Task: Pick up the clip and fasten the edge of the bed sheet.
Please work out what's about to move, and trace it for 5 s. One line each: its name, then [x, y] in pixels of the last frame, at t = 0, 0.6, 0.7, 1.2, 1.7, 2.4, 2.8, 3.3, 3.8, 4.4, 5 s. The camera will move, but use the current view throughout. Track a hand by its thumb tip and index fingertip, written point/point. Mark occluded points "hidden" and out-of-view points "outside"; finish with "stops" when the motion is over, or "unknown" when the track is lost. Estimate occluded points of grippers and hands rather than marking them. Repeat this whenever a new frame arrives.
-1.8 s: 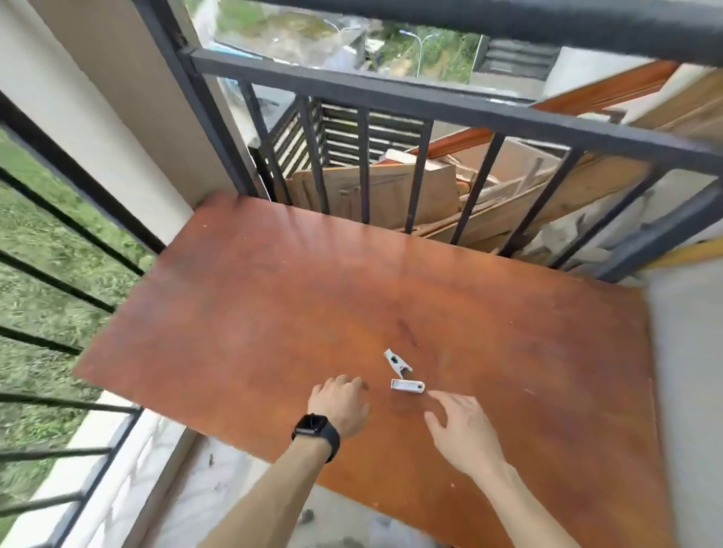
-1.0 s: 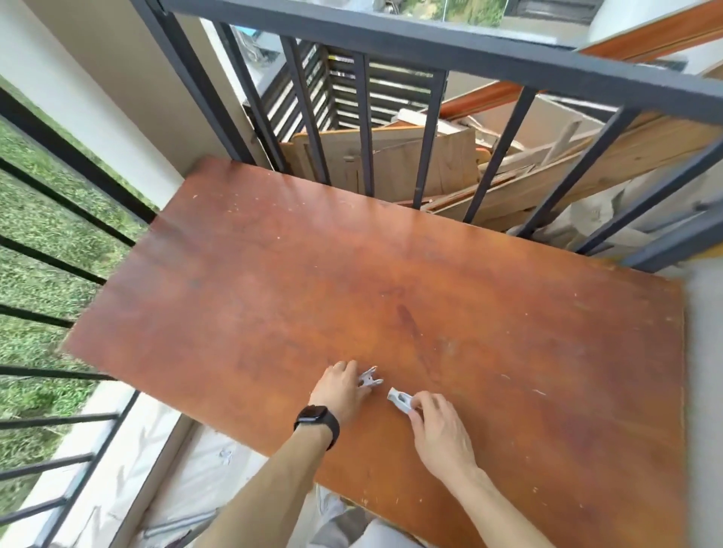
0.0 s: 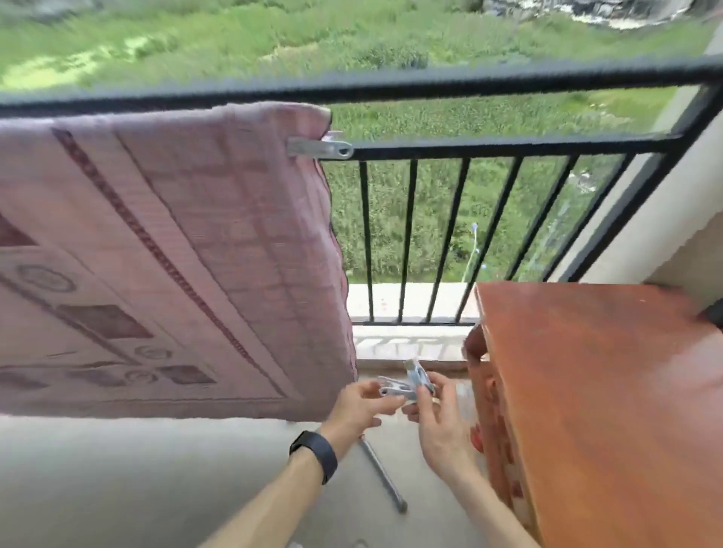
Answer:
light grey plastic clip: [395, 388] [85, 487] [3, 511] outside outside outside outside outside outside outside outside
light grey plastic clip: [419, 376] [133, 442] [66, 457] outside outside outside outside outside outside outside outside
left hand: [410, 402]/[399, 395] [126, 474]/[133, 466] [46, 497]/[60, 484] outside outside outside outside outside outside outside outside
right hand: [422, 388]/[422, 381] [141, 460]/[129, 449] [72, 477]/[60, 463] outside outside outside outside outside outside outside outside

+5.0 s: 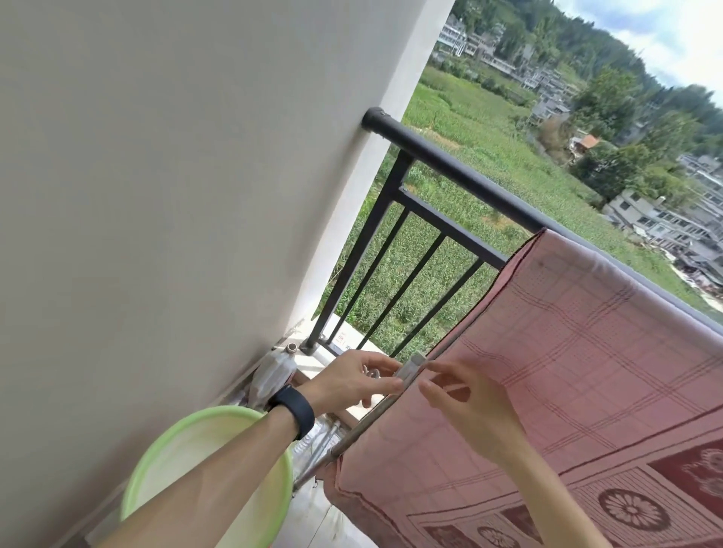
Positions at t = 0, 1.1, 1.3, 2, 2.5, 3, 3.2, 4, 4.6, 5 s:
light grey plastic clip: [372, 373] hidden hidden hidden [404, 223] [405, 204] [398, 205] [354, 299] [324, 363] [325, 400]
light grey plastic clip: [409, 371] [463, 323] [478, 315] [453, 257] [433, 237] [433, 230] [426, 231] [429, 245] [430, 259] [430, 259]
pink patterned bed sheet: [554, 407] [564, 413] [556, 408] [539, 368] [510, 351] [507, 354] [505, 360] [494, 374] [471, 405] [471, 405]
left hand: [405, 382]/[406, 370] [455, 338]/[459, 320] [468, 329]/[473, 310] [452, 262]/[453, 250] [433, 240]/[438, 224] [432, 228]/[433, 216] [424, 228]/[425, 219] [423, 246]/[430, 216] [334, 344]/[340, 339] [321, 399]/[321, 389]
right hand: [418, 383]/[421, 369] [518, 278]/[539, 262] [512, 270]/[526, 261] [498, 234]/[496, 227] [476, 229]/[473, 204] [463, 229]/[463, 218] [457, 229]/[456, 217] [457, 240]/[446, 217] [333, 378]/[339, 367] [337, 410]/[338, 401]

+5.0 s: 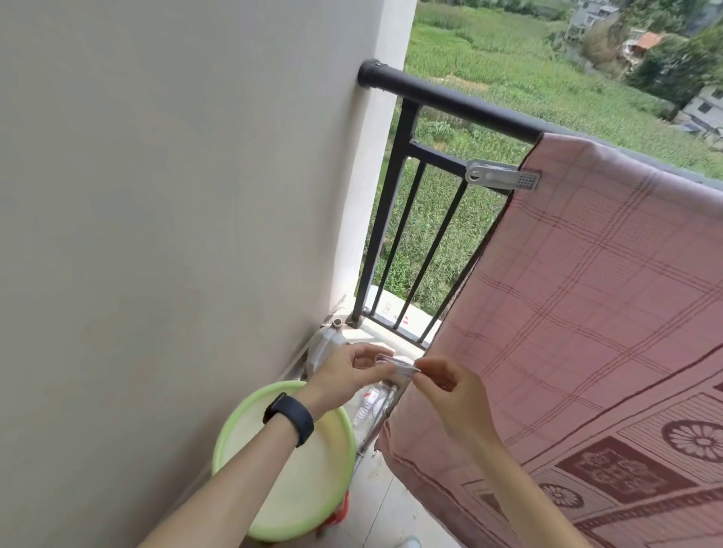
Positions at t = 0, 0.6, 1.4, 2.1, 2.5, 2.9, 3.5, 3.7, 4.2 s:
light grey plastic clip: [398, 366] [398, 414] [368, 382] [388, 395] [390, 380] hidden hidden hidden hidden
pink patterned bed sheet: [576, 350] [576, 350] [483, 377] [496, 369] [492, 371] [487, 375] [460, 377] [461, 378] [452, 383]
left hand: [394, 366]/[391, 355] [391, 424]/[391, 408] [370, 386]/[364, 377] [382, 384]/[384, 388] [393, 378]/[397, 366] [395, 373]/[399, 372] [378, 397]/[382, 386] [392, 392]/[393, 382] [390, 384]/[385, 386]
right hand: [414, 376]/[413, 365] [409, 422]/[401, 413] [419, 351]/[417, 364] [429, 361]/[416, 358] [431, 367]/[416, 361] [414, 367]/[410, 361] [398, 356]/[402, 364] [399, 359]/[403, 367] [391, 375]/[390, 374]

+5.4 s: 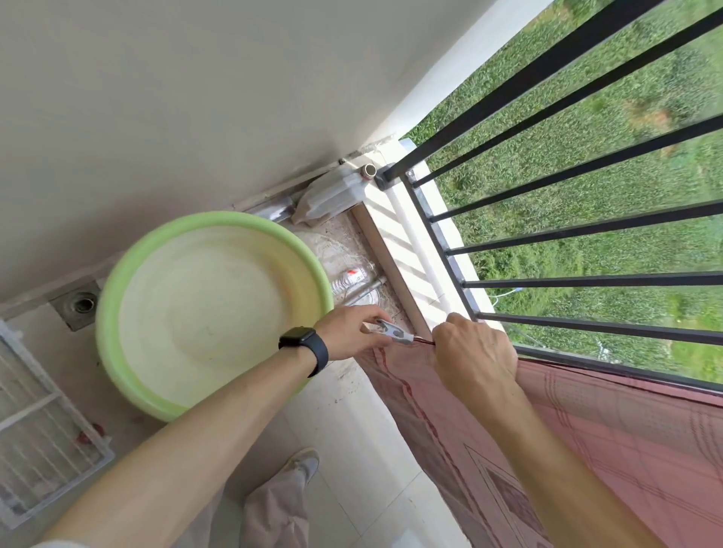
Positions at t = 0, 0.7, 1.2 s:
left hand: [391, 337]/[390, 323] [388, 330]/[387, 315] [394, 319]/[393, 301]

